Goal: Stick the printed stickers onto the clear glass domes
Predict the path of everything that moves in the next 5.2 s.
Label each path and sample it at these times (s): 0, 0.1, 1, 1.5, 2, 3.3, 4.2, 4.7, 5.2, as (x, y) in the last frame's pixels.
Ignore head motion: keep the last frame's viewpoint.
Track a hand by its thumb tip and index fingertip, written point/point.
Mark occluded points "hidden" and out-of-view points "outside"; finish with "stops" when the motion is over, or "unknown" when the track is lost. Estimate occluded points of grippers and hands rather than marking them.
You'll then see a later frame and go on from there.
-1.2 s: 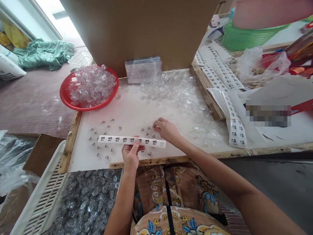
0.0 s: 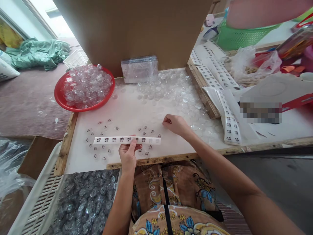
white strip of printed stickers: (127, 140) (127, 140) (127, 140) (128, 140) (125, 139) (135, 143) (130, 144) (131, 142) (130, 141)
right hand: (165, 123)/(165, 125) (165, 124)/(163, 125) (160, 126)/(160, 128) (177, 124)/(176, 125) (153, 130)/(151, 127) (176, 131)/(177, 134) (142, 145)/(143, 147) (145, 144)/(137, 142) (147, 137)/(143, 135)

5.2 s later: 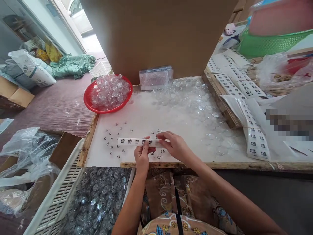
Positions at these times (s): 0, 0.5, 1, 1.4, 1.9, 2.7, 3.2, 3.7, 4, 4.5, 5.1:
white strip of printed stickers: (145, 142) (147, 143) (148, 143) (149, 143) (149, 141) (150, 143) (150, 144) (149, 143) (150, 141) (153, 143) (153, 144)
left hand: (148, 142)/(149, 138) (145, 141)/(148, 137) (146, 142)/(149, 138) (146, 142)/(149, 137) (152, 144)/(152, 140) (155, 145)/(151, 138) (155, 145)/(152, 139) (156, 146)/(154, 144) (156, 146)/(154, 145) (157, 146)/(155, 141) (158, 146)/(155, 141)
right hand: (161, 140)/(157, 138) (163, 128)/(163, 129) (169, 124)/(168, 125) (170, 130)/(167, 126) (151, 140)/(147, 140) (161, 123)/(161, 124) (160, 125)/(158, 125) (143, 139)/(142, 138) (149, 131)/(149, 132) (177, 121)/(177, 122) (165, 127)/(163, 124)

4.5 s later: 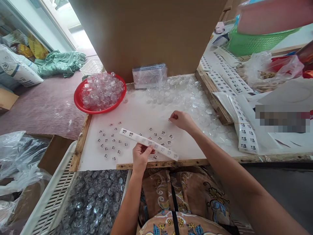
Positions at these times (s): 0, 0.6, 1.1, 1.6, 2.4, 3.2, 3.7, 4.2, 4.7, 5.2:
right hand: (171, 120)/(172, 120) (161, 126)/(158, 123) (133, 134)/(133, 136) (165, 116)/(166, 117) (158, 118)/(157, 119) (158, 118)/(157, 119) (159, 119)/(157, 119) (158, 119)/(157, 120) (157, 119)/(156, 119) (157, 118)/(154, 115)

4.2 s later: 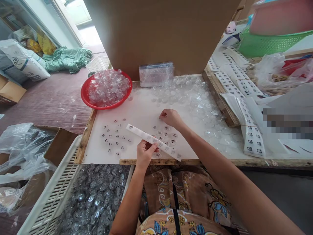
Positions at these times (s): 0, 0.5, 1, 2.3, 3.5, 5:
white strip of printed stickers: (153, 140) (153, 141) (153, 141) (154, 141) (148, 154) (139, 137)
left hand: (158, 143)/(156, 139) (158, 143)/(156, 139) (158, 143)/(156, 139) (158, 143)/(156, 139) (146, 147)/(145, 144) (150, 136)/(148, 133)
right hand: (162, 117)/(162, 118) (162, 118)/(160, 118) (161, 116)/(159, 114) (178, 110)/(180, 111) (152, 125)/(145, 122) (187, 115)/(187, 116)

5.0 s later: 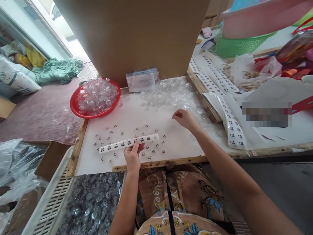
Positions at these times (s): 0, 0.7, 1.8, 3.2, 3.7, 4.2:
right hand: (174, 116)/(175, 118) (166, 121)/(163, 119) (185, 117)/(186, 117) (177, 123)/(179, 124) (177, 124)/(175, 124) (164, 126)/(161, 123)

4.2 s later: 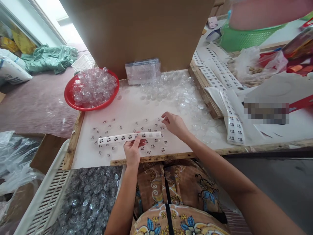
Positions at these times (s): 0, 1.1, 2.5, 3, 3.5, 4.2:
white strip of printed stickers: (130, 137) (130, 137) (131, 139) (126, 143) (126, 142) (127, 139)
left hand: (140, 136)/(140, 133) (141, 137)/(141, 135) (136, 139)/(138, 136) (131, 142)/(134, 139) (132, 140)/(134, 138) (135, 138)/(135, 135)
right hand: (164, 121)/(161, 117) (166, 113)/(167, 114) (160, 154)/(152, 129) (109, 144)/(103, 137) (106, 135)/(104, 126) (153, 108)/(151, 101)

